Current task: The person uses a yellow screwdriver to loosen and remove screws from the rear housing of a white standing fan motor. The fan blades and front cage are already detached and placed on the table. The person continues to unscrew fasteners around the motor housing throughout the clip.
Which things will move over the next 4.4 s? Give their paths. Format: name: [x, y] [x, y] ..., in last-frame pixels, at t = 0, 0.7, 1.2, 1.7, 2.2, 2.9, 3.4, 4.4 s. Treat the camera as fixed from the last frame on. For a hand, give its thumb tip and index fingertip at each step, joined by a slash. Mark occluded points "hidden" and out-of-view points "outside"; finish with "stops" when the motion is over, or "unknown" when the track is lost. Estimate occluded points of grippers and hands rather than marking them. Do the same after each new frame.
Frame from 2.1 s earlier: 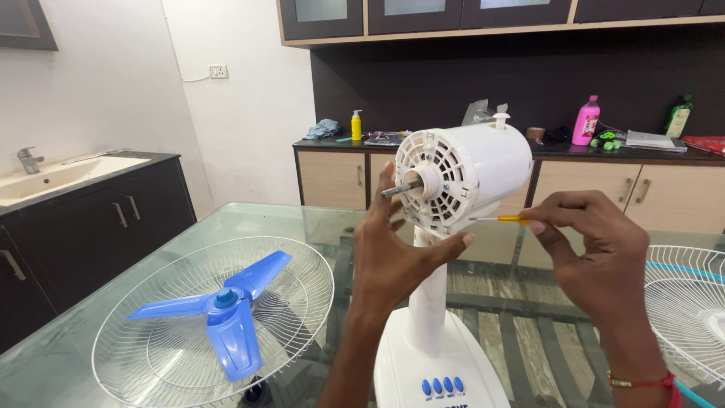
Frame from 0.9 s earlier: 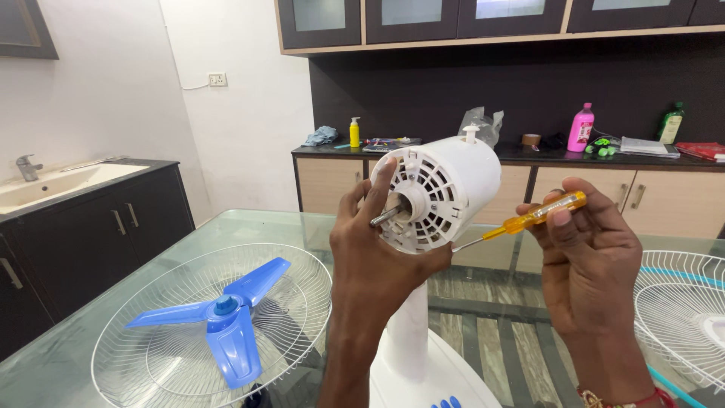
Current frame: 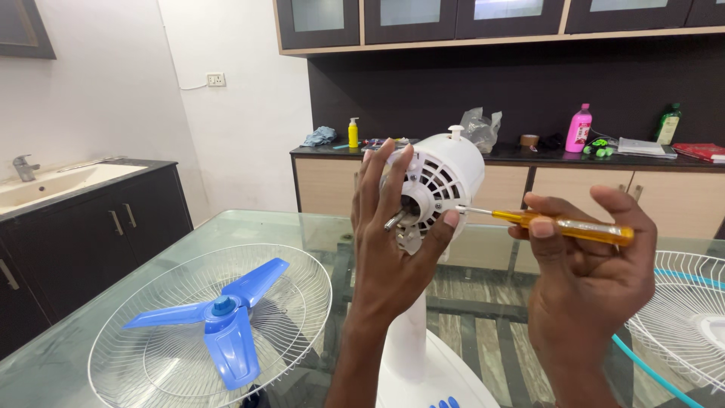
yellow screwdriver: [537, 222] [516, 259] [491, 267] [490, 269] [479, 262] [463, 262] [474, 255] [477, 273]
left hand: [456, 215]/[409, 152] [459, 213]/[424, 166] [454, 207]/[427, 170] [451, 208]/[429, 167] [449, 209]/[428, 167] [441, 208]/[423, 164] stops
right hand: [543, 221]/[597, 193] [491, 258]/[544, 262] [463, 276]/[502, 271] [463, 268]/[487, 258] [444, 297]/[476, 243] [457, 293]/[454, 270] [472, 273]/[470, 262] [477, 253]/[467, 242]

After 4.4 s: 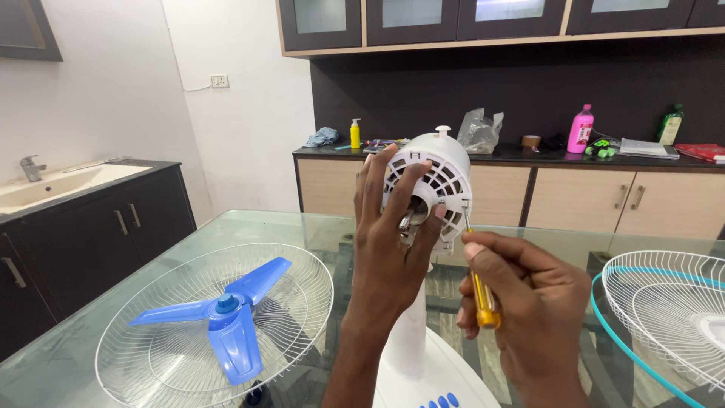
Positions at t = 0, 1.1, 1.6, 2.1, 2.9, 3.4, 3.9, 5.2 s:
yellow screwdriver: [477, 272] [491, 246] [485, 245] [487, 252] [463, 263] [458, 271] [457, 283] [440, 296]
left hand: [444, 210]/[425, 164] [448, 211]/[427, 163] [444, 208]/[424, 163] [446, 210]/[428, 162] [442, 206]/[413, 161] [441, 210]/[430, 186] [456, 217]/[426, 188] [451, 211]/[406, 149]
right hand: [477, 252]/[467, 241] [518, 225]/[476, 218] [512, 241]/[480, 241] [510, 240]/[478, 238] [464, 270]/[460, 252] [461, 260]/[454, 248] [454, 270]/[457, 247] [446, 279]/[448, 244]

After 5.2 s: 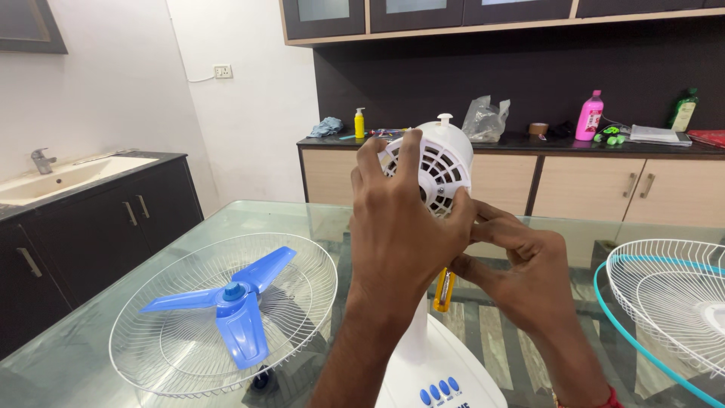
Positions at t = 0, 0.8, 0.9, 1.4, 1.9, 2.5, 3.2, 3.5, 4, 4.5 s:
yellow screwdriver: [445, 283] [448, 289] [447, 289] [451, 281] [464, 270] [465, 278] [464, 281] stops
left hand: [456, 197]/[410, 135] [459, 198]/[401, 126] [460, 199]/[402, 128] [455, 205]/[409, 131] [443, 204]/[407, 129] [452, 202]/[409, 126] [458, 201]/[407, 127] [460, 199]/[408, 125] [460, 202]/[406, 128] [450, 213]/[405, 132]

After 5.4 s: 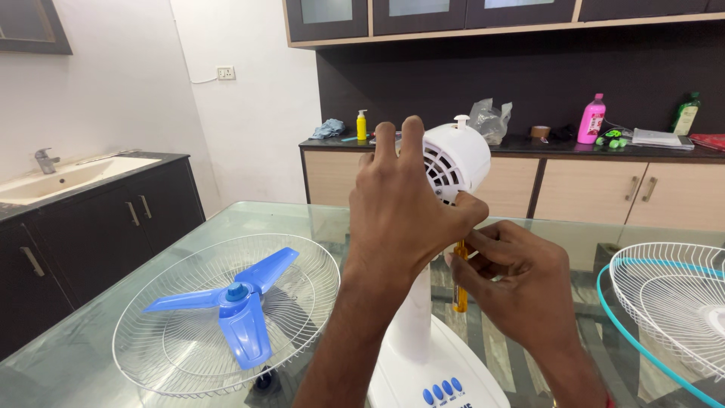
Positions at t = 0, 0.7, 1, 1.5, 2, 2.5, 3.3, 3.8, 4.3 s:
yellow screwdriver: [461, 283] [490, 268] [492, 232] [512, 211] [513, 199] [494, 190] [500, 190] stops
left hand: [461, 206]/[409, 127] [460, 210]/[415, 132] [449, 213]/[408, 136] [438, 213]/[409, 136] [435, 214]/[408, 132] stops
right hand: [458, 265]/[459, 232] [481, 268]/[484, 253] [488, 250]/[487, 233] [510, 226]/[511, 199] [512, 209]/[500, 188] [498, 194]/[489, 178] [510, 193]/[510, 183] [522, 190]/[517, 185] [518, 195]/[515, 182]

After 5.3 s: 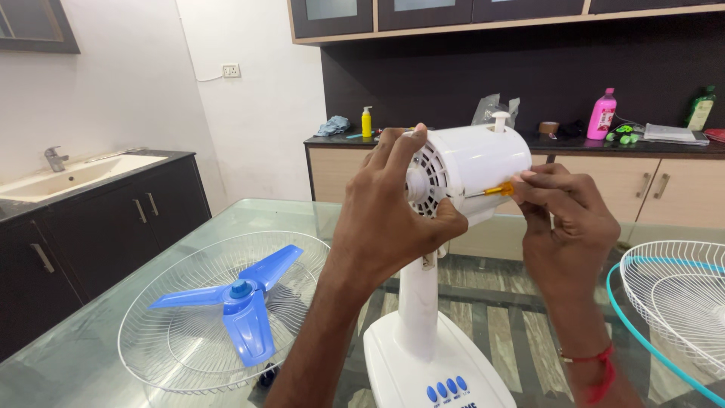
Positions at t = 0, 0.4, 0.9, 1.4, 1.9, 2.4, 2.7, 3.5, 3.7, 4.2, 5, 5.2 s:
yellow screwdriver: [506, 189] [513, 196] [504, 196] [524, 199] [501, 199] [506, 203] [504, 200] [547, 181] [547, 191] [544, 200] [529, 164] [530, 147]
white fan body with motor housing: [464, 173] [465, 179] [465, 176] [464, 176] [463, 176] [464, 177] [460, 178] [443, 182] [442, 182] [442, 181] [446, 186] [445, 187]
left hand: [443, 215]/[420, 134] [441, 214]/[419, 136] [447, 212]/[420, 132] [445, 214]/[424, 129] [443, 210]/[423, 132] [442, 212]/[423, 135] [444, 215]/[427, 130] [450, 207]/[418, 142] [450, 204]/[398, 130] [468, 200]/[421, 134] [425, 155]/[438, 149] [429, 154]/[428, 160]
right hand: [516, 194]/[513, 182] [540, 194]/[528, 190] [524, 200]/[516, 189] [556, 211]/[546, 194] [508, 203]/[508, 188] [520, 208]/[514, 190] [512, 209]/[506, 189] [551, 192]/[556, 173] [564, 188]/[561, 181] [537, 210]/[551, 192] [524, 166]/[528, 158] [531, 142]/[531, 132]

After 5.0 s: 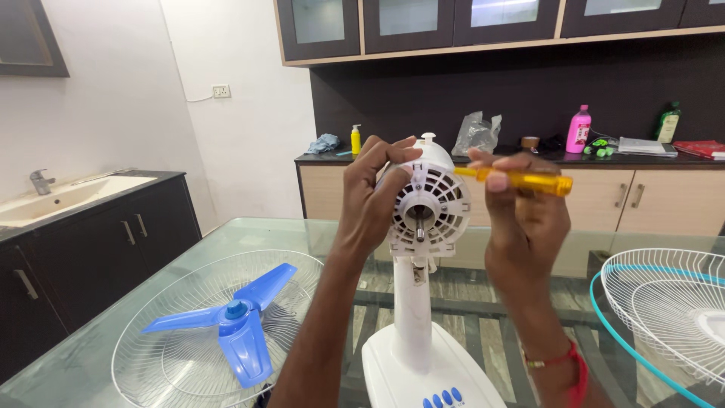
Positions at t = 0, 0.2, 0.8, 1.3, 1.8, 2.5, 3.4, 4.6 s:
yellow screwdriver: [498, 177] [499, 161] [489, 173] [477, 178] [489, 159] [492, 163] [483, 182] [487, 169]
left hand: [406, 169]/[417, 164] [409, 169]/[409, 174] [419, 164]/[418, 156] [417, 162]/[416, 153] [412, 166]/[418, 158] [419, 155]/[417, 162] [404, 161]/[414, 160] [412, 165]/[417, 165]
right hand: [494, 179]/[498, 171] [499, 157]/[500, 148] [476, 166]/[492, 164] [457, 176]/[482, 175] [495, 152]/[500, 145] [499, 157]/[496, 152] [471, 179]/[499, 176] [482, 167]/[496, 159]

